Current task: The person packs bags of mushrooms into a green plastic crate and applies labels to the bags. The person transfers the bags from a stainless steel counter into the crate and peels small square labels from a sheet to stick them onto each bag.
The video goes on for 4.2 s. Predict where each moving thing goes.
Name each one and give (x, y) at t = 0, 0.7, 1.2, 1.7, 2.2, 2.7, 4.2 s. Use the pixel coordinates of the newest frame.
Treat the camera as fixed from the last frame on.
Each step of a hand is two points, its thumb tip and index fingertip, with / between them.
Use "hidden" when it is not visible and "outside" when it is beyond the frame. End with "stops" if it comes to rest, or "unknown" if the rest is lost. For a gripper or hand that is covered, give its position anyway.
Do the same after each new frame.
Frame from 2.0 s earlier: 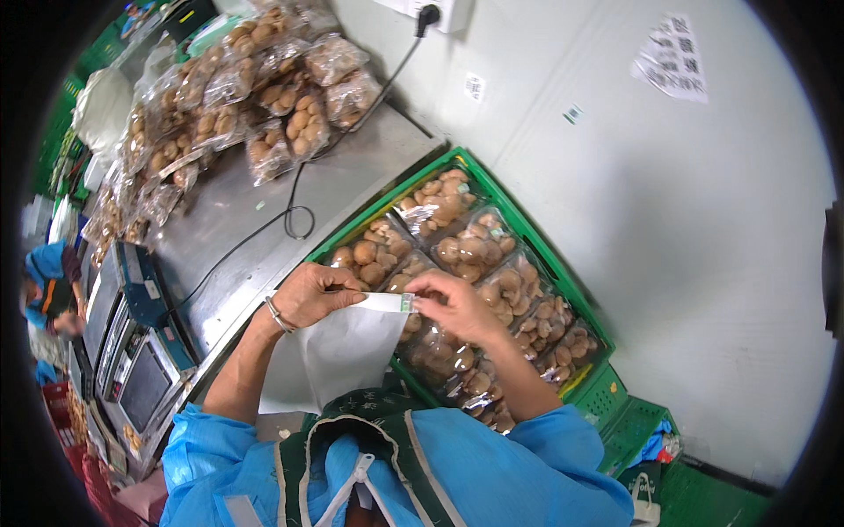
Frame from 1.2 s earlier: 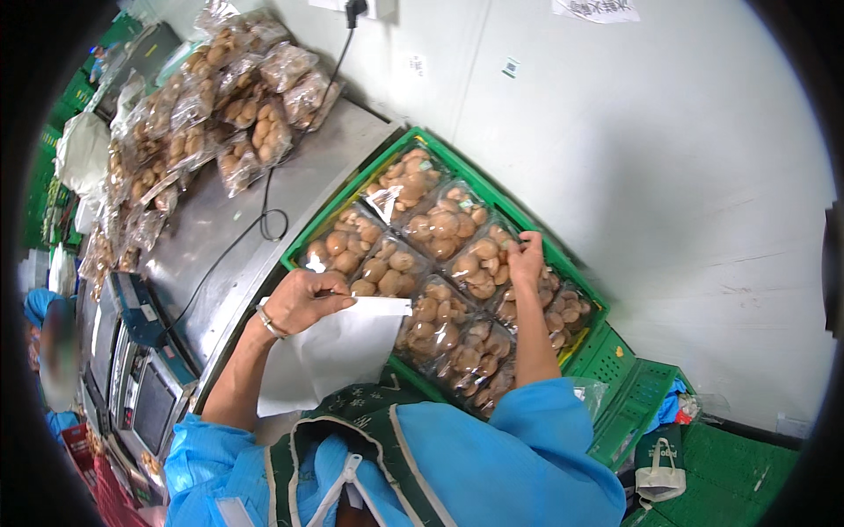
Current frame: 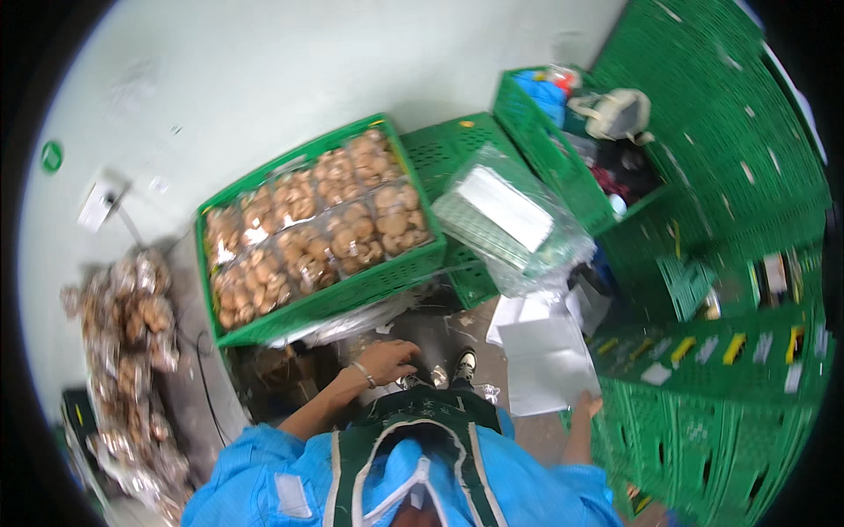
white label backing sheet: (547, 364) (524, 320) (524, 320) hidden hidden hidden hidden
white sheet with a row of green labels: hidden hidden hidden hidden (452, 212) (449, 207) (349, 273)
folded stack of green label sheets: (496, 217) (496, 217) (486, 228) (492, 208) (491, 213) (491, 205) (486, 191)
left hand: (412, 371)/(414, 353) (398, 388)/(391, 376) (378, 353)/(376, 341) (491, 243)/(484, 243) (470, 242)/(467, 248) (469, 220)/(470, 232) (277, 299)/(281, 287)
right hand: (585, 391)/(590, 387) (542, 249)/(543, 245) (526, 235)/(549, 219) (517, 252)/(519, 242) (491, 272)/(495, 244) (494, 247)/(494, 226) (411, 194)/(398, 200)

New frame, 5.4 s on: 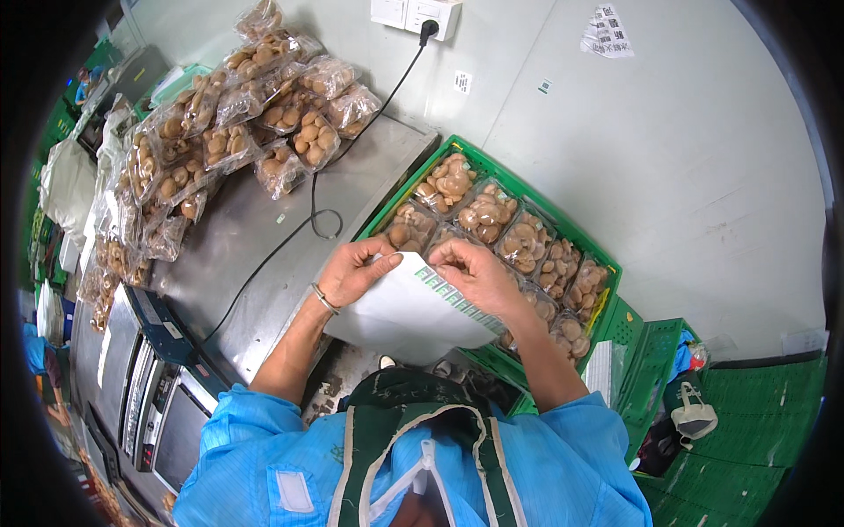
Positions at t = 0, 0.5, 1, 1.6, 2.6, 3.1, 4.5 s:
white sheet with a row of green labels: (406, 314) (416, 303) (454, 317) (484, 328) (509, 329) (527, 334) (482, 320)
small green square label: (422, 273) (437, 267) (484, 267) (520, 290) (576, 249) (576, 249) hidden
left hand: (399, 259)/(395, 265) (427, 262)/(430, 248) (468, 261)/(469, 271) (504, 281)/(503, 283) (519, 288)/(515, 285) (542, 297)/(540, 298) (449, 300)/(447, 292)
right hand: (439, 272)/(433, 263) (446, 271)/(447, 271) (490, 272)/(486, 257) (522, 293)/(524, 286) (542, 295)/(535, 282) (560, 311)/(559, 300) (508, 290)/(510, 284)

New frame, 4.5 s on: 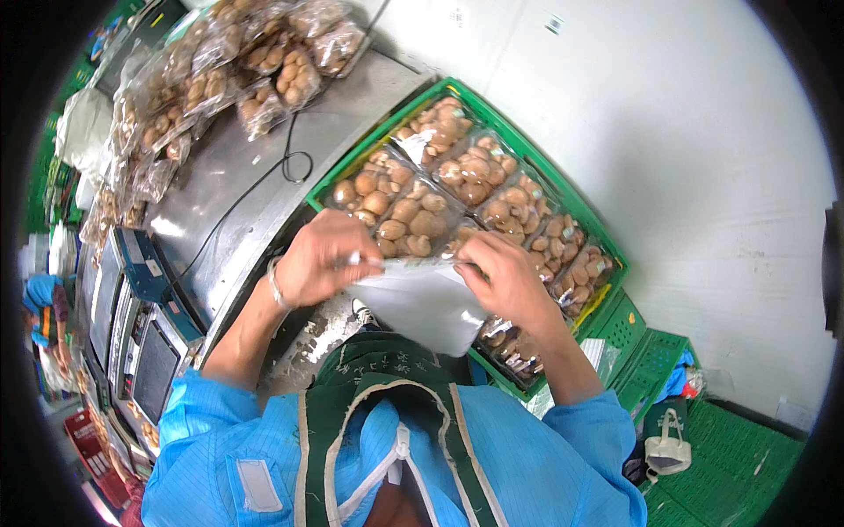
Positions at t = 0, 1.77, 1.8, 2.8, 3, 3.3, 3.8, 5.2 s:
white sheet with a row of green labels: (417, 303) (315, 300) (315, 299) (323, 276) (334, 280) (350, 292) (348, 285) (413, 340)
small green square label: hidden (356, 235) (367, 214) (395, 168) stops
small green square label: hidden hidden hidden (380, 257) (400, 252) (437, 199) stops
left hand: (376, 273)/(375, 263) (330, 249)/(333, 255) (329, 247)/(332, 253) (370, 230)/(371, 237) (376, 231)/(374, 239) (372, 239)/(366, 247) (386, 229)/(382, 233) (442, 280)/(445, 285)
right hand: (463, 272)/(465, 265) (361, 232)/(360, 227) (373, 212)/(374, 209) (391, 258)/(389, 250) (409, 250)/(408, 246) (442, 205)/(446, 197) (419, 270)/(421, 266) (459, 296)/(457, 290)

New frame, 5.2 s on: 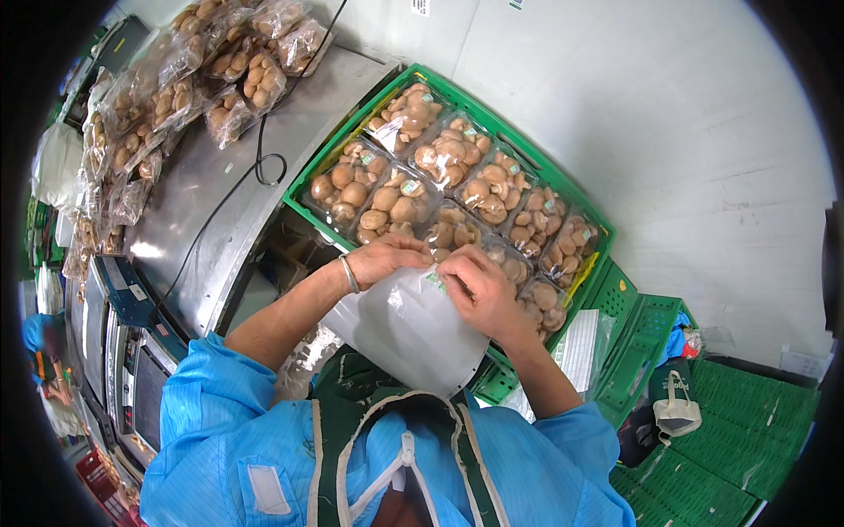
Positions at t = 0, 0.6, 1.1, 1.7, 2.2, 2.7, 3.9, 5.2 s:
white sheet with a row of green labels: (406, 327) (399, 324) (405, 322) (423, 330) (428, 324) (432, 322) (441, 318) (470, 365)
small green square label: (434, 278) (469, 219) (467, 225) (467, 225) (467, 225) (467, 225) (467, 225) hidden
small green square label: hidden hidden (449, 283) (459, 291) (518, 262) (510, 260) stops
left hand: (427, 262)/(431, 267) (414, 262)/(410, 273) (439, 268)/(437, 275) (454, 282)/(451, 290) (452, 286)/(442, 291) (457, 285)/(450, 289) (474, 289)/(461, 290) (499, 352)/(497, 345)
right hand: (447, 275)/(445, 269) (473, 219)/(477, 214) (464, 283)/(457, 267) (470, 296)/(468, 286) (523, 260)/(524, 257) (502, 291)/(497, 277) (504, 312)/(508, 308) (510, 384)/(510, 375)

